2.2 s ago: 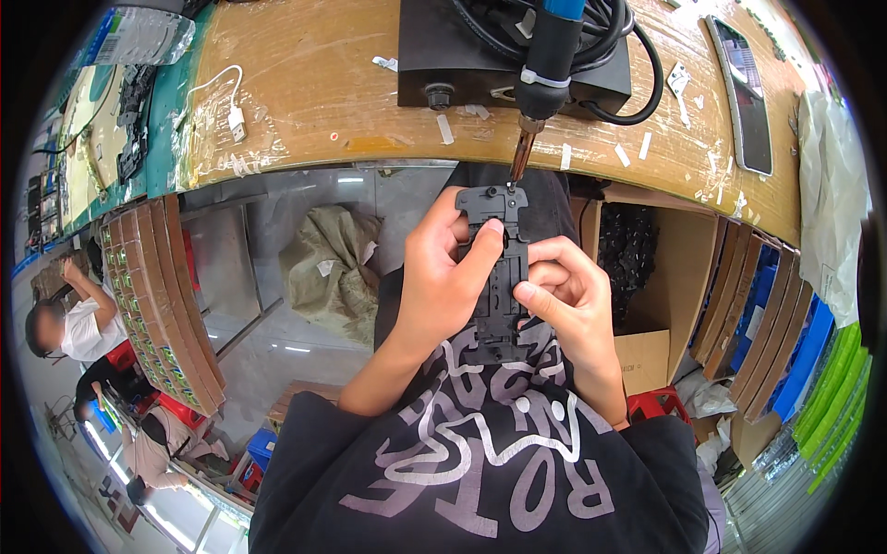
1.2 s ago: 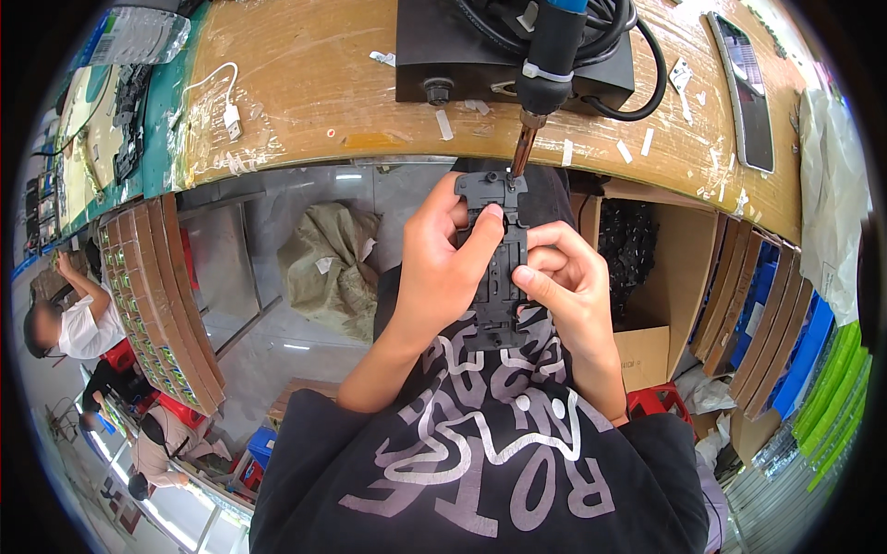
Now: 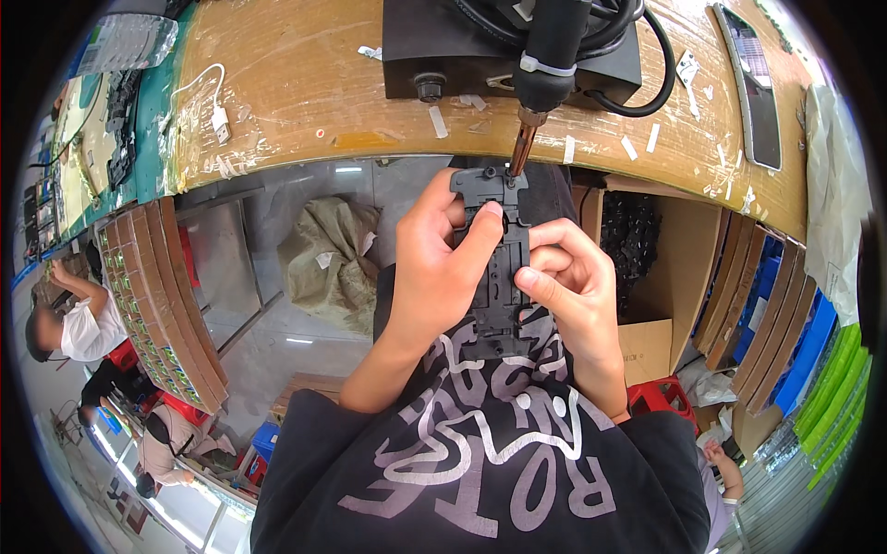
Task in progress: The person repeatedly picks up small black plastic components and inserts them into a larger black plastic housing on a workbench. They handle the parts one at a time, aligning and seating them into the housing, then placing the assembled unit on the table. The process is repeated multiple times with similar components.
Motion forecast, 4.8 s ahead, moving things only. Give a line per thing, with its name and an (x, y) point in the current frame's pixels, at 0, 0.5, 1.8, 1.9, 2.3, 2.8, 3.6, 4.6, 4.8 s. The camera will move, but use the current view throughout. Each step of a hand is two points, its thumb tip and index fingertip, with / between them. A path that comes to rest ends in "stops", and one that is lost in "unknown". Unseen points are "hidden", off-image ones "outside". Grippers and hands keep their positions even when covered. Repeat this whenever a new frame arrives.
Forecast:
black plastic toy car chassis: (496, 262) (566, 243) hidden hidden hidden hidden hidden hidden hidden
black plastic toy car chassis: hidden hidden (209, 6) (188, 52) (368, 267) (515, 322) (514, 333) (503, 330) (499, 276)
small silver metal piece: hidden hidden hidden hidden hidden (607, 269) (563, 308) (545, 257) (507, 190)
left hand: (494, 211)/(495, 186) (456, 222)/(444, 199) (201, 24)/outside (167, 76)/(176, 34) (321, 247)/(361, 198) (537, 321)/(531, 296) (547, 329)/(547, 307) (523, 283)/(534, 263) (500, 227)/(497, 214)
right hand: (522, 274)/(522, 245) (585, 234)/(591, 225) unknown

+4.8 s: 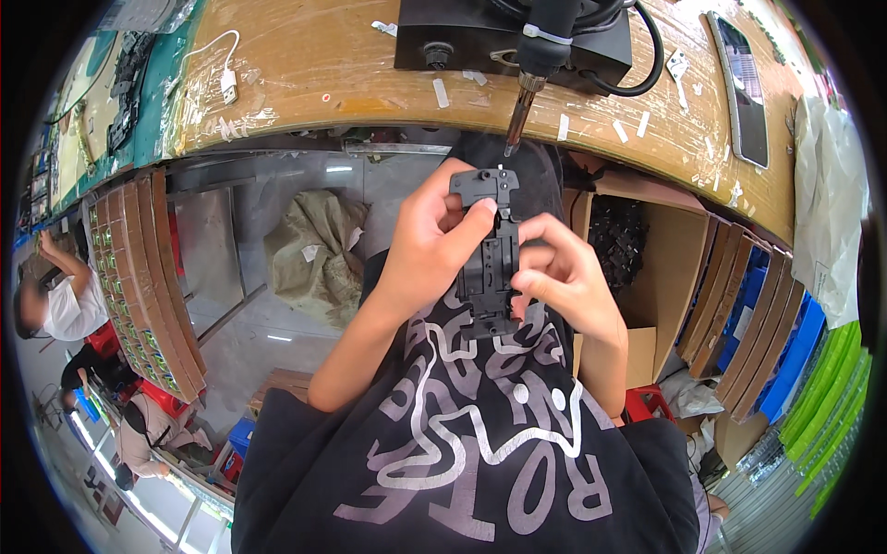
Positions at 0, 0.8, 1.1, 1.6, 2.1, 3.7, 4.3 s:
black plastic toy car chassis: (489, 253) (492, 249) (493, 247) (492, 252) (490, 248) (489, 237) (629, 236)
small silver metal piece: (500, 169) (502, 154) (502, 150) (501, 157) (500, 152) hidden hidden
left hand: (492, 204)/(489, 193) (493, 192)/(494, 179) (494, 191)/(495, 171) (492, 195)/(492, 178) (493, 192)/(488, 179) (490, 173)/(487, 162) (391, 237)/(404, 220)
right hand: (513, 276)/(514, 246) (516, 260)/(516, 242) (519, 258)/(518, 240) (517, 264)/(518, 246) (515, 261)/(515, 242) (516, 244)/(515, 230) (634, 250)/(640, 252)

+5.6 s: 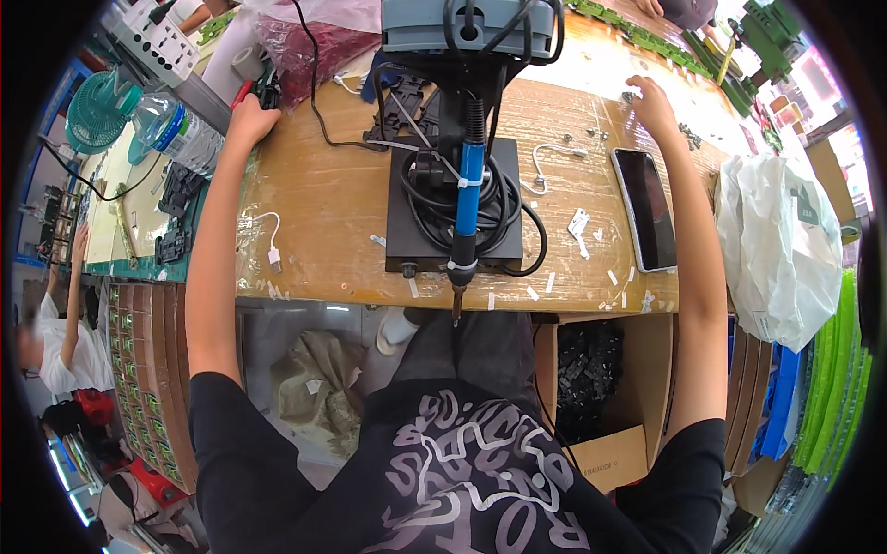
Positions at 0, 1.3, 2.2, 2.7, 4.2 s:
black plastic toy car chassis: (265, 94) (372, 365) (411, 422) (428, 427) (444, 427)
small silver metal piece: hidden (632, 270) (511, 404) (506, 395) hidden
left hand: (278, 112)/(257, 105) (397, 376)/(365, 322) (455, 445)/(417, 355) (461, 436)/(432, 402) (460, 395)/(485, 383)
right hand: (639, 101)/(632, 86) (635, 270)/(650, 257) (507, 414)/(528, 397) (503, 402)/(518, 388) (494, 381)/(493, 371)

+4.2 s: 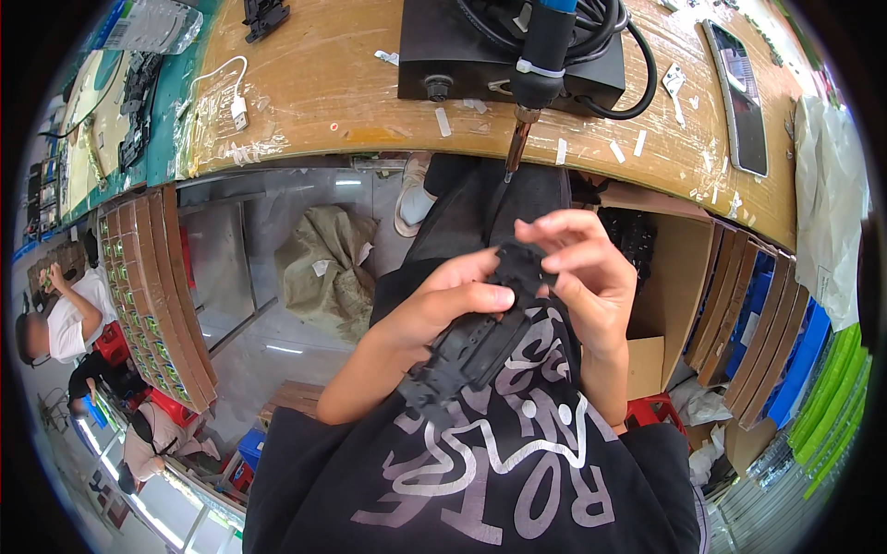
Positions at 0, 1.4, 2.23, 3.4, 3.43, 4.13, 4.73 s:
black plastic toy car chassis: (477, 337) (490, 273) (492, 276) (494, 266) stops
left hand: (503, 291)/(535, 273) (498, 229)/(492, 198) (500, 232)/(494, 201) (498, 219)/(496, 194) stops
right hand: (552, 272)/(551, 257) (517, 282)/(518, 249) (519, 284)/(517, 251) (525, 267)/(516, 238) stops

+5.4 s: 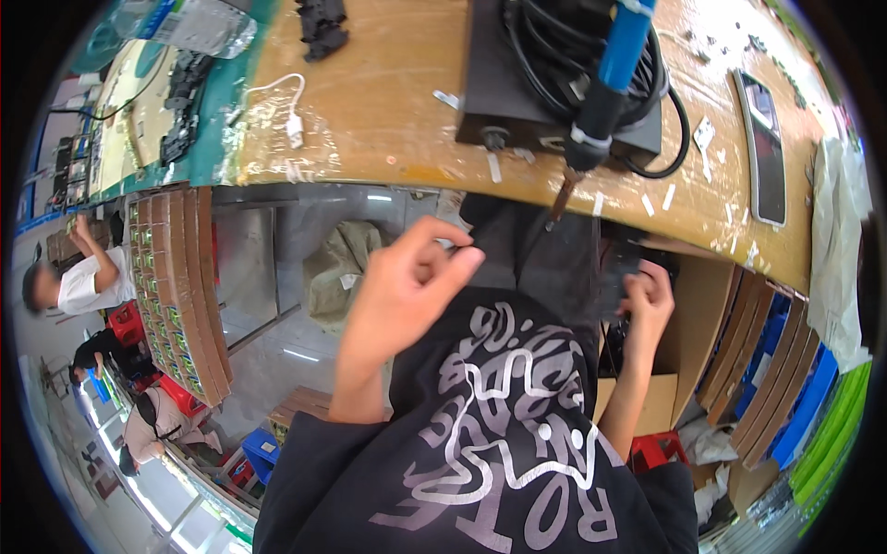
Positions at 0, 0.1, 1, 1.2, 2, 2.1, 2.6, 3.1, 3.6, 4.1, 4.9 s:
black plastic toy car chassis: (614, 283) (667, 270) hidden hidden hidden hidden hidden hidden hidden hidden hidden
black plastic toy car chassis: (322, 25) (322, 25) (321, 19) (305, 18) (450, 285) (462, 305) (483, 337) (488, 376) (491, 392) (511, 398) (469, 280)
small silver metal piece: hidden hidden hidden hidden (710, 273) (663, 317) (594, 357) (593, 347) (586, 350) hidden hidden
left hand: (470, 254)/(458, 243) (402, 197)/(398, 195) (329, 36)/(306, 19) (289, 35)/(283, 16) (486, 349)/(509, 275) (505, 361)/(526, 296) (528, 379)/(512, 327) (538, 396)/(500, 365) (532, 408)/(500, 382) (539, 326)/(558, 329) (472, 241)/(478, 233)
right hand: (632, 278)/(641, 268) (665, 281)/(674, 278) (748, 45)/(758, 49) (740, 44)/(746, 45) (703, 279)/(723, 270) (655, 316)/(676, 312) (591, 363)/(627, 336) (586, 357)/(631, 316) (583, 354)/(603, 318) (577, 338)/(580, 327) (568, 271)/(566, 255)

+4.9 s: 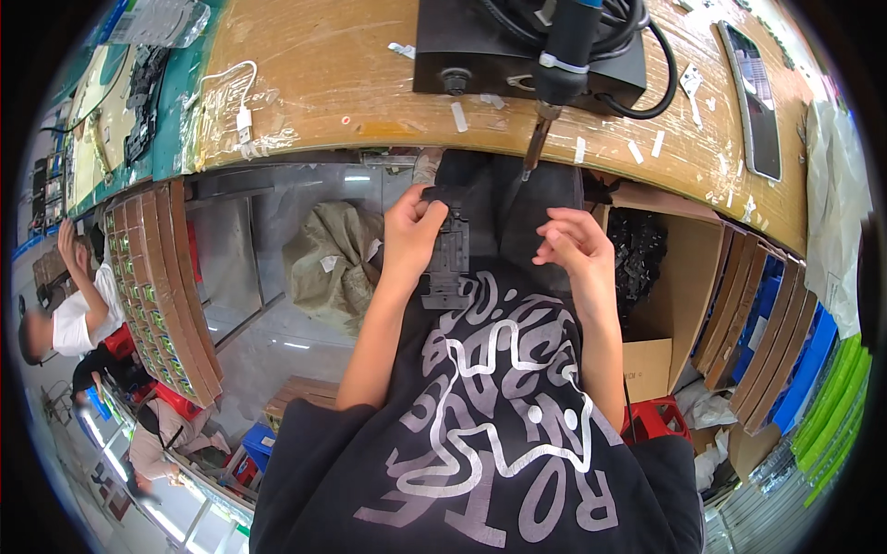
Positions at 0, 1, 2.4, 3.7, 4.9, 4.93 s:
black plastic toy car chassis: (446, 249) (457, 289) (475, 351) (481, 359) (486, 350) (486, 350)
small silver metal piece: hidden hidden (576, 311) (546, 325) (551, 301) (552, 301)
left hand: (446, 209)/(452, 199) (458, 244)/(468, 243) (511, 301)/(528, 336) (533, 320)/(536, 352) (529, 285)/(538, 331) (529, 284)/(537, 331)
right hand: (550, 233)/(548, 216) (796, 99)/(792, 85) (585, 317)/(604, 299) (564, 320)/(584, 300) (559, 304)/(587, 299) (559, 304)/(587, 298)

